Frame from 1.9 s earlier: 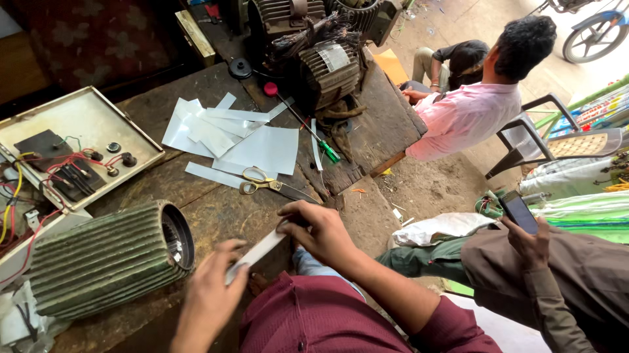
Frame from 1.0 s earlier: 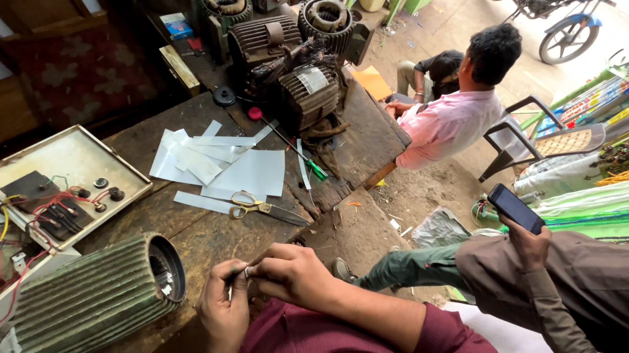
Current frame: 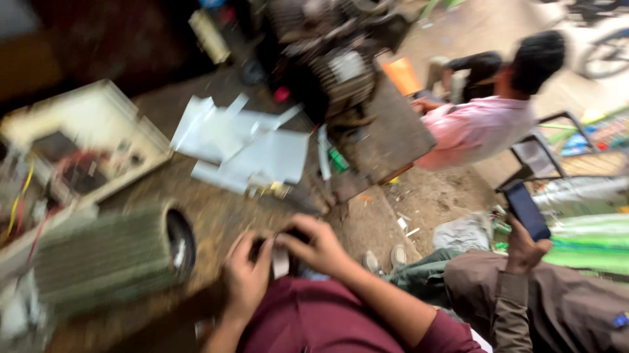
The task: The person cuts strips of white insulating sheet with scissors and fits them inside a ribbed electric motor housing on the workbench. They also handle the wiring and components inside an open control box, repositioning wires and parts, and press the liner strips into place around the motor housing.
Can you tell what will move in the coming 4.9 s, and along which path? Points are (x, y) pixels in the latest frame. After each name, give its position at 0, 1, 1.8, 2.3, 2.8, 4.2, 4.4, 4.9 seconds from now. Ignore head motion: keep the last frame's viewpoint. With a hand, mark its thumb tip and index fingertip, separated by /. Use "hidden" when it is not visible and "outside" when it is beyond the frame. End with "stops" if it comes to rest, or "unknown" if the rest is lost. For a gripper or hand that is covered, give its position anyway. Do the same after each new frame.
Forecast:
brass-handled scissors: (280, 191) (286, 215) (280, 199) (299, 207) (309, 205) (299, 208) (302, 199) (297, 179)
white insulating strip: (280, 257) (225, 223) (221, 228) (277, 226) (287, 220) (235, 215) (238, 216) (267, 203)
left hand: (268, 241)/(263, 235) (268, 234)/(257, 212) (260, 223)/(262, 215) (288, 254)/(284, 247) (266, 206)/(266, 204) (273, 217)/(273, 201) (278, 214)/(279, 200) (258, 208)/(257, 195)
right hand: (281, 240)/(281, 235) (261, 216)/(265, 208) (259, 201)/(270, 200) (274, 211)/(272, 205) (287, 210)/(285, 204) (277, 205)/(275, 198) (275, 195)/(279, 187) (273, 215)/(272, 192)

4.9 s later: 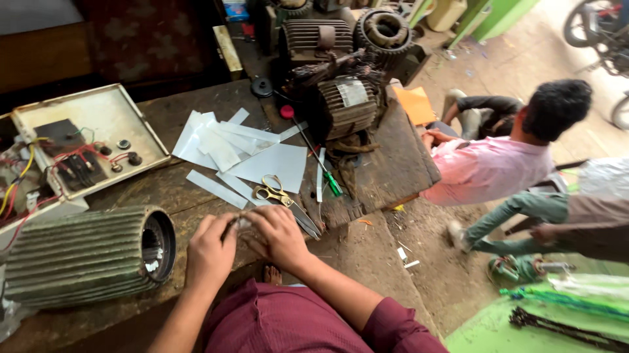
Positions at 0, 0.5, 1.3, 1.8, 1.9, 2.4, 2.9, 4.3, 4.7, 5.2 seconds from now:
white insulating strip: (243, 223) (245, 253) (170, 257) (175, 252) (171, 255) (173, 254) (164, 258) hidden hidden hidden
white insulating strip: (242, 188) (242, 188) (242, 188) (242, 188) (242, 188) (242, 188) (242, 188) (252, 219) (242, 261) (239, 264)
left hand: (233, 226)/(234, 213) (212, 265)/(213, 259) (149, 335)/(147, 327) (141, 329)/(140, 322) (136, 332)/(136, 325) (113, 337)/(111, 330) outside (35, 320)/(19, 325) (229, 277)/(223, 264) (229, 269)/(227, 262)
right hand: (248, 236)/(249, 212) (231, 273)/(218, 254) (166, 256)/(166, 251) (160, 256)/(165, 250) (171, 258)/(175, 247) (183, 254)/(186, 250) (166, 259)/(169, 254) (276, 258)/(271, 233) (250, 259)/(248, 250) (240, 275)/(238, 268)

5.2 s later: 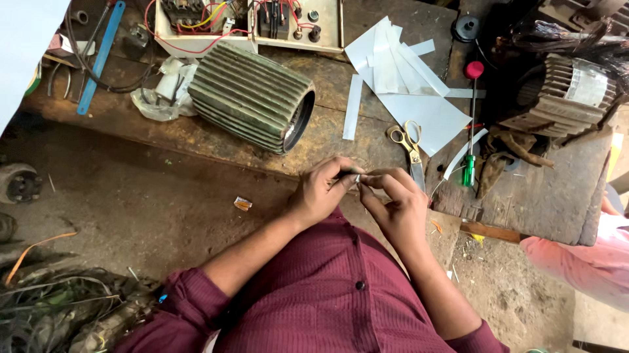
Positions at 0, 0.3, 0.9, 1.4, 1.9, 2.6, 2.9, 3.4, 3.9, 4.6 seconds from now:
white insulating strip: (357, 179) (356, 181) (332, 176) (339, 183) (334, 181) (331, 171) (344, 173) (344, 179) (341, 177) (344, 189)
left hand: (354, 176)/(357, 170) (354, 177)/(354, 171) (331, 170)/(335, 164) (342, 173)/(347, 163) (333, 176)/(334, 168) (315, 169)/(314, 157) (336, 177)/(340, 159) (343, 174)/(346, 167) (340, 174)/(342, 167) (354, 174)/(356, 172)
right hand: (364, 188)/(367, 181) (365, 183)/(370, 180) (338, 187)/(344, 176) (355, 180)/(361, 171) (346, 184)/(353, 179) (371, 182)/(376, 171) (366, 184)/(374, 174) (348, 193)/(352, 182) (344, 191)/(349, 181) (361, 187)/(367, 183)

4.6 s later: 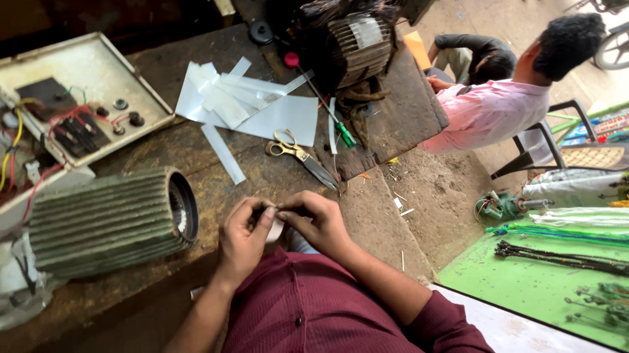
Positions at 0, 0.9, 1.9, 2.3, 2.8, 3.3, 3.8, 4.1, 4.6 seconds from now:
brass-handled scissors: (301, 155) (292, 173) (301, 163) (309, 166) (318, 174) (296, 170) (295, 172) (303, 179) (295, 147)
white insulating strip: (274, 226) (236, 178) (232, 184) (290, 194) (285, 179) (228, 178) (230, 182) (233, 182) (221, 186)
left hand: (272, 210)/(272, 207) (275, 192)/(271, 170) (276, 182)/(282, 172) (303, 230)/(300, 224) (281, 162)/(280, 159) (273, 174)/(273, 170) (270, 190)/(268, 167) (271, 190)/(270, 173) (272, 168)/(275, 158)
right hand: (285, 214)/(287, 207) (279, 170)/(280, 161) (276, 159)/(288, 166) (282, 166)/(278, 159) (291, 167)/(297, 165) (275, 164)/(280, 156) (265, 172)/(269, 165) (273, 171)/(270, 164) (285, 150)/(291, 129)

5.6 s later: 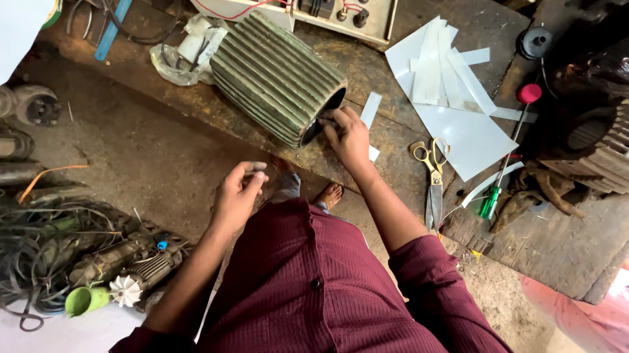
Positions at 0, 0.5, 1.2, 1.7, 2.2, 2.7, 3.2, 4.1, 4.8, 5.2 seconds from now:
green ribbed motor housing: (278, 78) (278, 78) (278, 78) (278, 78) (276, 81) (276, 80) (296, 82) (308, 87) stops
left hand: (263, 174)/(265, 166) (267, 171)/(271, 164) (264, 173)/(267, 166) (261, 169)/(264, 162) (242, 67)/(209, 42) (219, 106)/(210, 88) (217, 81)/(222, 75) (230, 87)/(227, 87) stops
right hand: (323, 123)/(325, 116) (320, 126)/(325, 122) (324, 131)/(329, 125) (328, 135)/(332, 132) (322, 129)/(327, 126) (335, 101)/(328, 95) (322, 77)/(325, 70) (324, 82)/(325, 78) (323, 86)/(329, 81) (317, 85)/(326, 77)

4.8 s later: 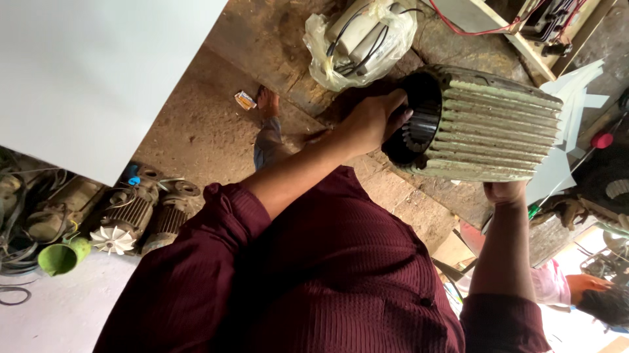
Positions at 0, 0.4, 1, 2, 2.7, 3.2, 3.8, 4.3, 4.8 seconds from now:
green ribbed motor housing: (474, 124) (477, 122) (478, 121) (476, 120) (473, 120) (451, 124) (470, 138) (480, 149) (480, 149)
white insulating strip: (567, 122) (567, 122) (567, 122) (567, 122) (567, 122) (567, 122) (567, 122) (556, 131) (470, 227)
left hand: (413, 110)/(401, 107) (410, 113)/(406, 109) (406, 114)/(401, 113) (409, 117)/(401, 116) (402, 120)/(402, 112) (468, 118)/(442, 102) (474, 155)/(466, 116) (425, 237)/(421, 218) (549, 296)/(571, 292)
right hand: (504, 138)/(498, 123) (501, 139)/(500, 121) (502, 139)/(498, 124) (503, 135)/(498, 128) (516, 137)/(504, 120) (479, 181)/(472, 162) (555, 180)/(577, 171) (586, 189)/(595, 194) (527, 283)/(539, 275)

